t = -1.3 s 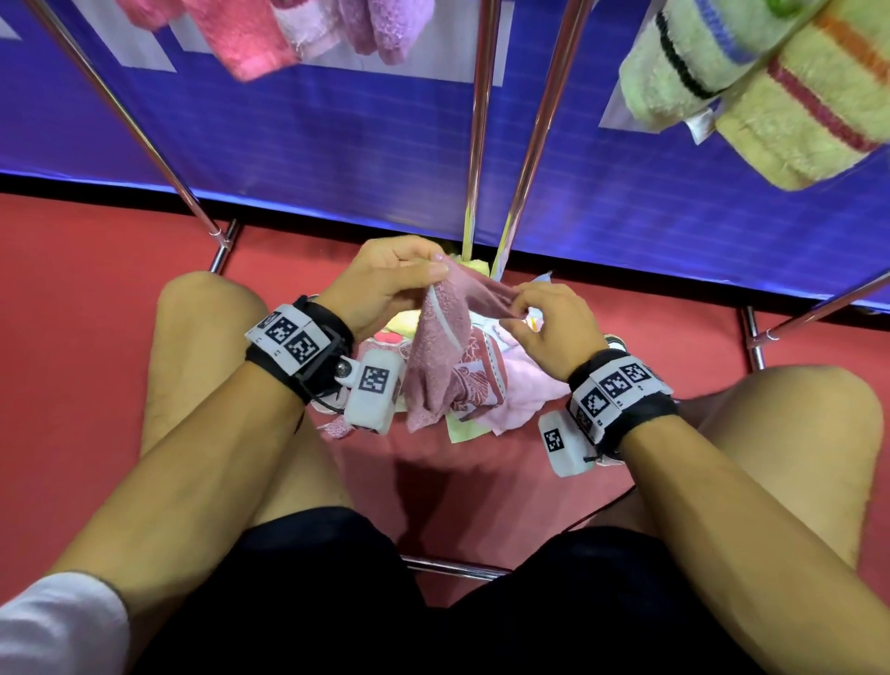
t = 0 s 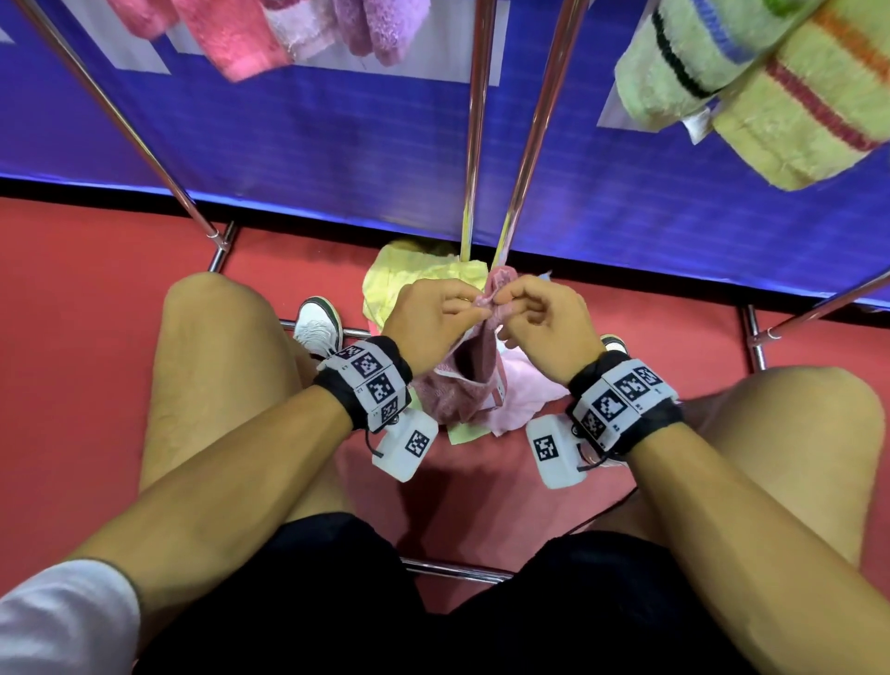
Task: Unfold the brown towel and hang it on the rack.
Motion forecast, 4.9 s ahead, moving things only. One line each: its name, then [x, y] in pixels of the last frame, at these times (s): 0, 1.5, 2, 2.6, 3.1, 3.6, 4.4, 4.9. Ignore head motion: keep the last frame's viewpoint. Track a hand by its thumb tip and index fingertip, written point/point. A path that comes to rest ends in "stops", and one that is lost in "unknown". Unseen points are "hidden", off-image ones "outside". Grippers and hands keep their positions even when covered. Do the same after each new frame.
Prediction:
brown patterned towel: [466, 369] [461, 376] [463, 332] outside hidden hidden hidden hidden
left hand: [485, 311]/[483, 307] [491, 325]/[489, 317] [480, 241]/[491, 242] unknown
right hand: [513, 320]/[493, 308] [493, 318]/[498, 318] [513, 261]/[524, 255] unknown

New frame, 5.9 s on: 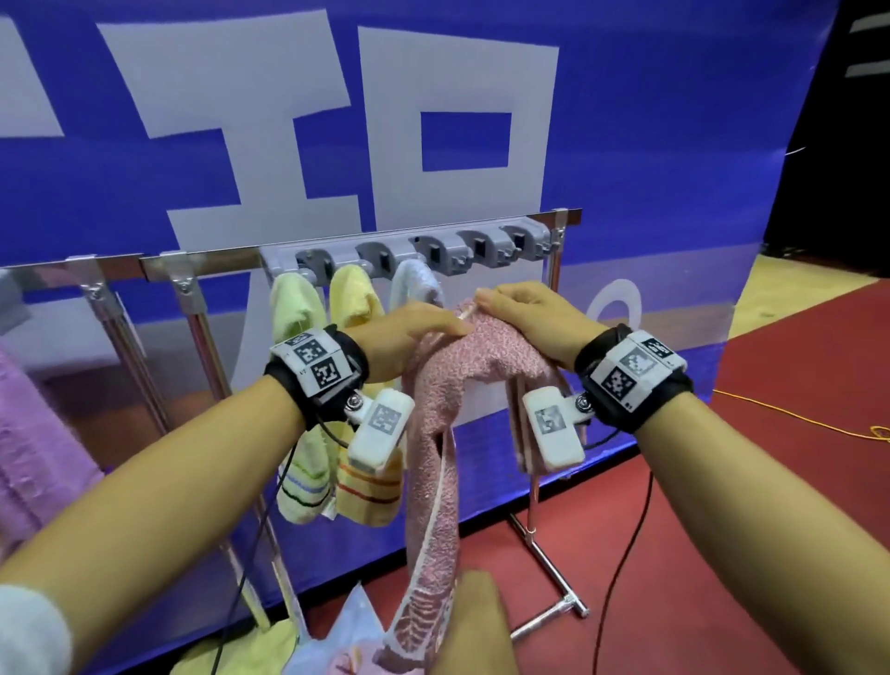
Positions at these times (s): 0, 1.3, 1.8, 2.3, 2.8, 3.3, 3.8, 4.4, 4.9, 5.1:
brown patterned towel: [442, 418] [473, 301] [478, 339] [473, 361] [482, 366] [470, 368] [481, 364] [477, 331] [471, 340] [471, 342]
left hand: [475, 334]/[481, 344] [443, 233]/[451, 223] [454, 248]/[468, 251] [451, 278]/[469, 250] [492, 293]/[463, 252] [460, 278]/[453, 270] [473, 309]/[472, 245] [459, 405]/[468, 391] [469, 458]/[461, 408] [460, 457]/[459, 422]
right hand: [467, 292]/[490, 332] [500, 231]/[485, 226] [501, 253]/[485, 262] [481, 297]/[468, 242] [488, 266]/[472, 253] [500, 275]/[494, 267] [489, 309]/[477, 304] [496, 334]/[498, 333] [485, 371]/[490, 370] [481, 383]/[491, 382]

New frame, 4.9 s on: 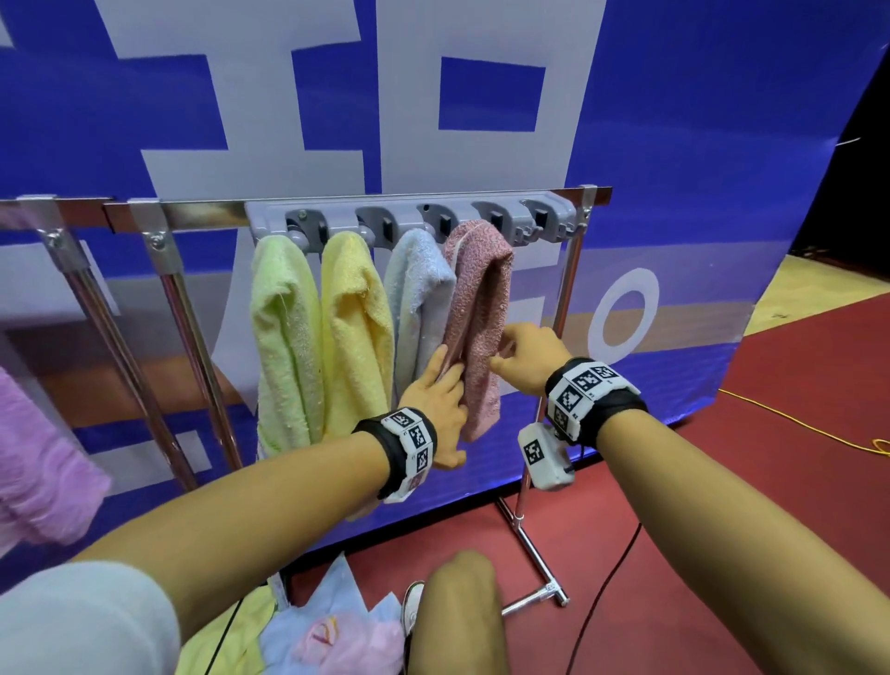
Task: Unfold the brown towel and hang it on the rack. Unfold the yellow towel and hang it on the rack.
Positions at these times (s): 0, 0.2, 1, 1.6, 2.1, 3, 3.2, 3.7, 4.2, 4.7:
brown patterned towel: [477, 327] [478, 328] [442, 447] stops
plain yellow towel: [229, 637] [229, 637] [229, 637] [229, 637] [229, 637] [126, 620] [126, 628] [97, 616] outside outside
left hand: [463, 453]/[460, 398] [454, 453]/[456, 414] [269, 544]/[279, 476] [153, 641]/[155, 563] [165, 651]/[162, 591] [148, 639]/[132, 622] [139, 673]/[120, 659] [176, 645]/[168, 619] [220, 643]/[206, 657] [109, 512]/[82, 535]
right hand: [489, 361]/[495, 360] [484, 375]/[495, 374] [293, 494]/[287, 429] [212, 600]/[215, 545] [217, 634]/[223, 582] [224, 670]/[230, 657] outside/[224, 666] [220, 646]/[214, 644] [223, 614]/[238, 611] [172, 495]/[156, 494]

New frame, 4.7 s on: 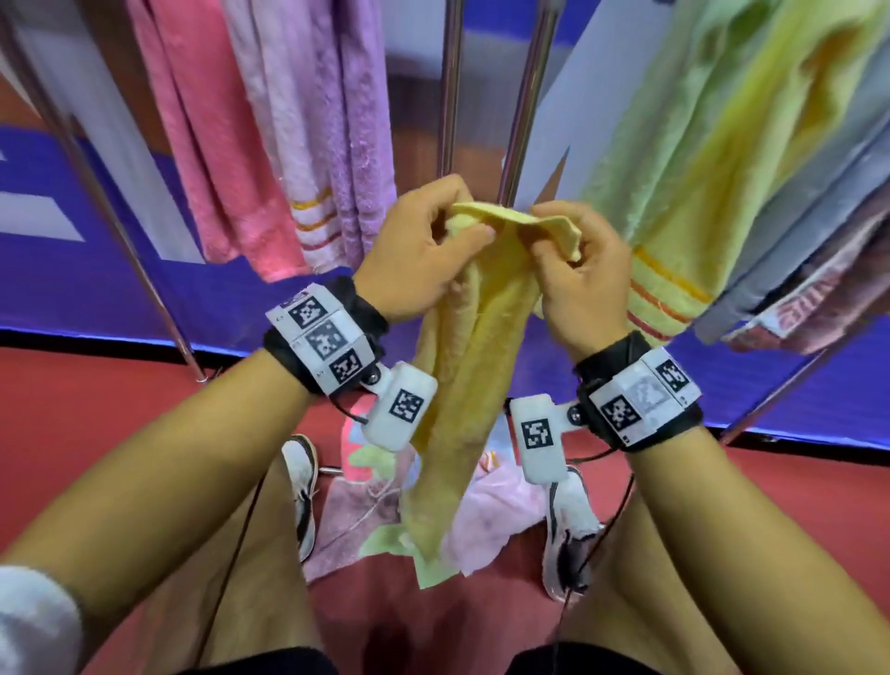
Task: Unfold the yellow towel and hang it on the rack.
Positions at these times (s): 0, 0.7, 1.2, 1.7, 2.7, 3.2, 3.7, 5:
plain yellow towel: [470, 369] [451, 464] [451, 476] [447, 509] [441, 514] stops
left hand: [486, 224]/[463, 236] [387, 449]/[381, 450] [376, 419]/[385, 422] [436, 444]/[433, 431] [436, 446]/[435, 424] [436, 436]/[442, 437] [441, 433]/[458, 437] [443, 446]/[454, 439]
right hand: [532, 235]/[531, 222] [523, 341]/[534, 369] [546, 397]/[553, 420] [472, 454]/[456, 446] [437, 453]/[444, 457] [440, 446]/[444, 456] [446, 442]/[452, 454] [449, 442]/[449, 453]

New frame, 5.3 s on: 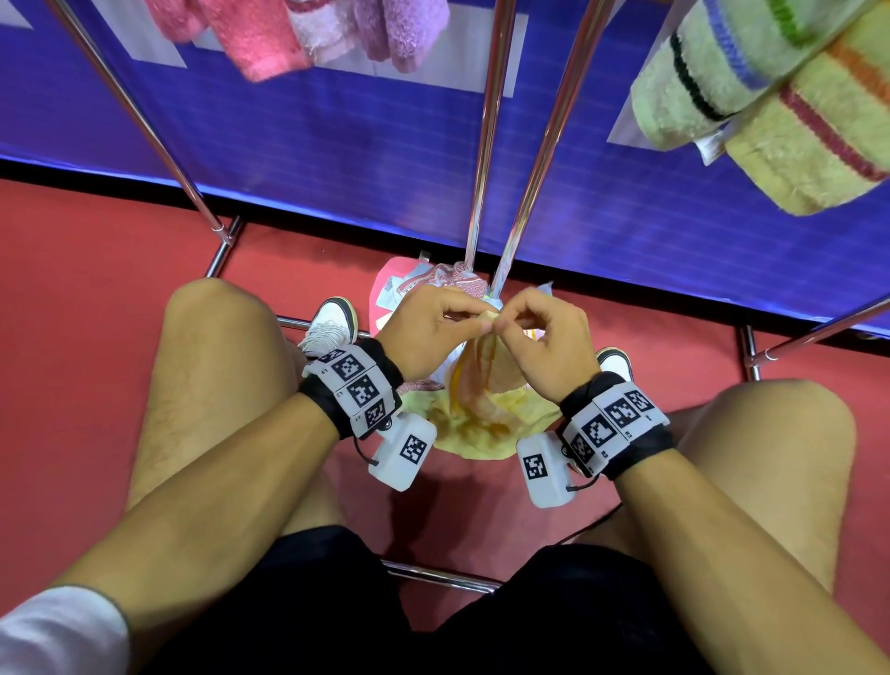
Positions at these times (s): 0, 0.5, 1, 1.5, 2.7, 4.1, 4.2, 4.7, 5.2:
plain yellow towel: [480, 404] [473, 366] [481, 362] [476, 363] [485, 357] [480, 377] [477, 373] [483, 386] [486, 393]
left hand: [489, 321]/[500, 312] [431, 255]/[448, 251] [431, 250]/[445, 251] [423, 245]/[435, 247] [429, 261]/[440, 261] [470, 287]/[484, 291] [458, 276]/[468, 277] [484, 311]/[495, 294] [500, 335]/[517, 316]
right hand: [499, 321]/[503, 325] [517, 312]/[522, 317] [549, 327]/[542, 302] [546, 326]/[520, 328] [574, 282]/[565, 290] [497, 315]/[500, 321] [493, 317]/[496, 324] [496, 312]/[502, 313] [500, 319]/[512, 325]

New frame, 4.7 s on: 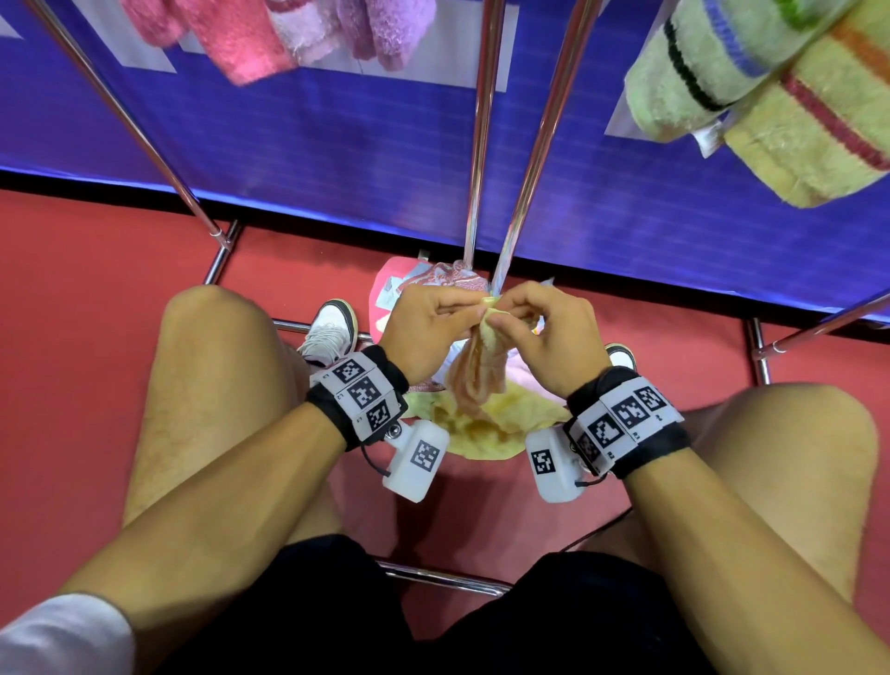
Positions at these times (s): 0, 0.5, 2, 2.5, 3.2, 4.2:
plain yellow towel: [480, 390] [483, 398] [490, 374] [483, 370] [470, 11] hidden
left hand: [480, 313]/[490, 295] [496, 338]/[513, 318] [463, 292]/[472, 276] [461, 276]/[466, 263] unknown
right hand: [491, 314]/[497, 316] [496, 322]/[508, 327] [512, 309]/[526, 277] [510, 283]/[518, 287] unknown

